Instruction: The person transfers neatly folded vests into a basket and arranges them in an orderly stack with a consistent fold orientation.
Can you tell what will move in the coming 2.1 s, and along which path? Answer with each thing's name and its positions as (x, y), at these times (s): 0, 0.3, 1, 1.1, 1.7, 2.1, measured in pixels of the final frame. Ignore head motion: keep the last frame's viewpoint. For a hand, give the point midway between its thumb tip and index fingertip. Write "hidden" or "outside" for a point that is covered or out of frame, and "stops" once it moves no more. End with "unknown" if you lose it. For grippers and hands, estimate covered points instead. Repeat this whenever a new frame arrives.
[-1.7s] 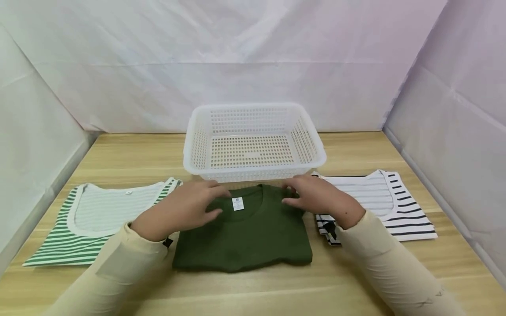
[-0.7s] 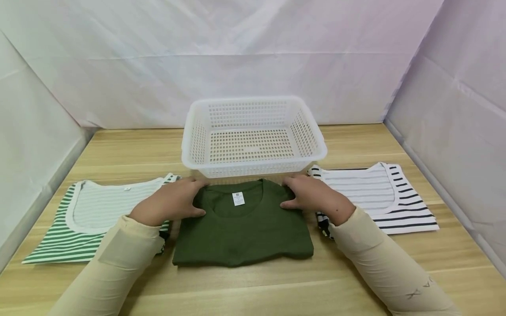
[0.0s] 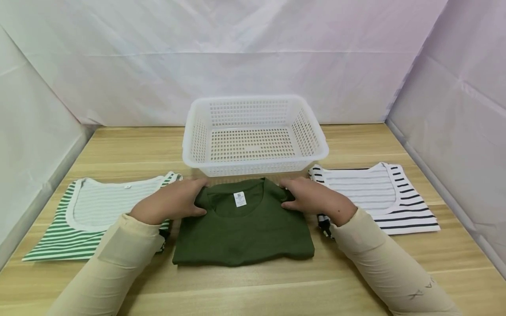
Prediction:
right hand: (281, 202) (281, 202) (283, 205) (284, 205) (288, 203) (293, 200)

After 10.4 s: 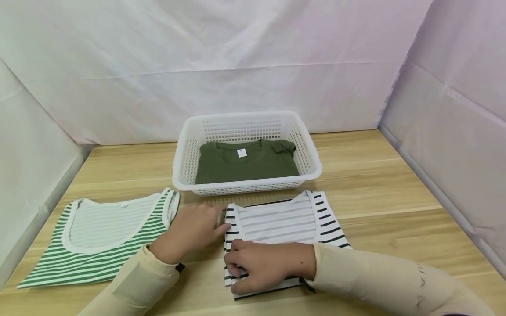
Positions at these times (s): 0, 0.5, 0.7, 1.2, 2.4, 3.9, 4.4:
black-and-white striped vest: (283, 239) (271, 243) (271, 243) (273, 249) (273, 250) (268, 254) (262, 246)
left hand: (223, 224) (221, 225) (221, 227) (220, 228) (219, 232) (215, 236) (210, 228)
right hand: (238, 286) (226, 295) (228, 295) (290, 234) (302, 210) (298, 220) (295, 214)

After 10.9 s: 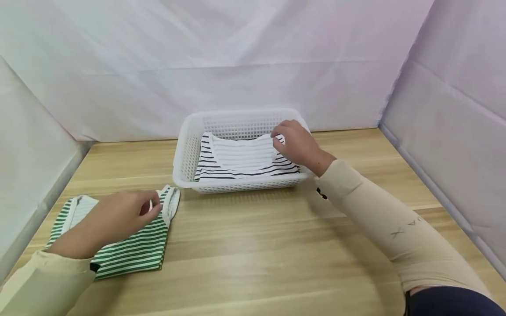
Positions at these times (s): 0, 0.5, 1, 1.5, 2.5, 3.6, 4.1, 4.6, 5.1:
green-and-white striped vest: (119, 243) (112, 236) (119, 239) (139, 246) (201, 248) (236, 246) (238, 246) (237, 246) (250, 245)
left hand: (155, 211) (155, 235) (162, 238) (183, 248) (242, 254) (277, 254) (239, 222) (214, 219) (225, 227)
right hand: (273, 138) (276, 164) (277, 193) (274, 205) (281, 204) (289, 201) (282, 218) (282, 225) (292, 221)

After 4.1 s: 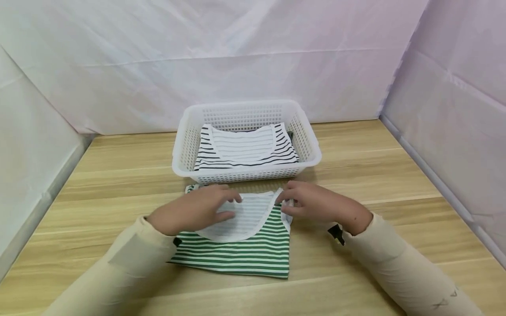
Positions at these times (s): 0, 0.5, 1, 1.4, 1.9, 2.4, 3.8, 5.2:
green-and-white striped vest: (235, 233) (234, 234) (248, 233) (250, 233) (250, 233) (250, 233) (250, 237) (248, 211)
left hand: (237, 212) (212, 209) (223, 217) (221, 212) (215, 206) (213, 204) (212, 211) (201, 195)
right hand: (280, 208) (279, 215) (290, 211) (291, 208) (293, 194) (289, 198) (284, 208) (295, 185)

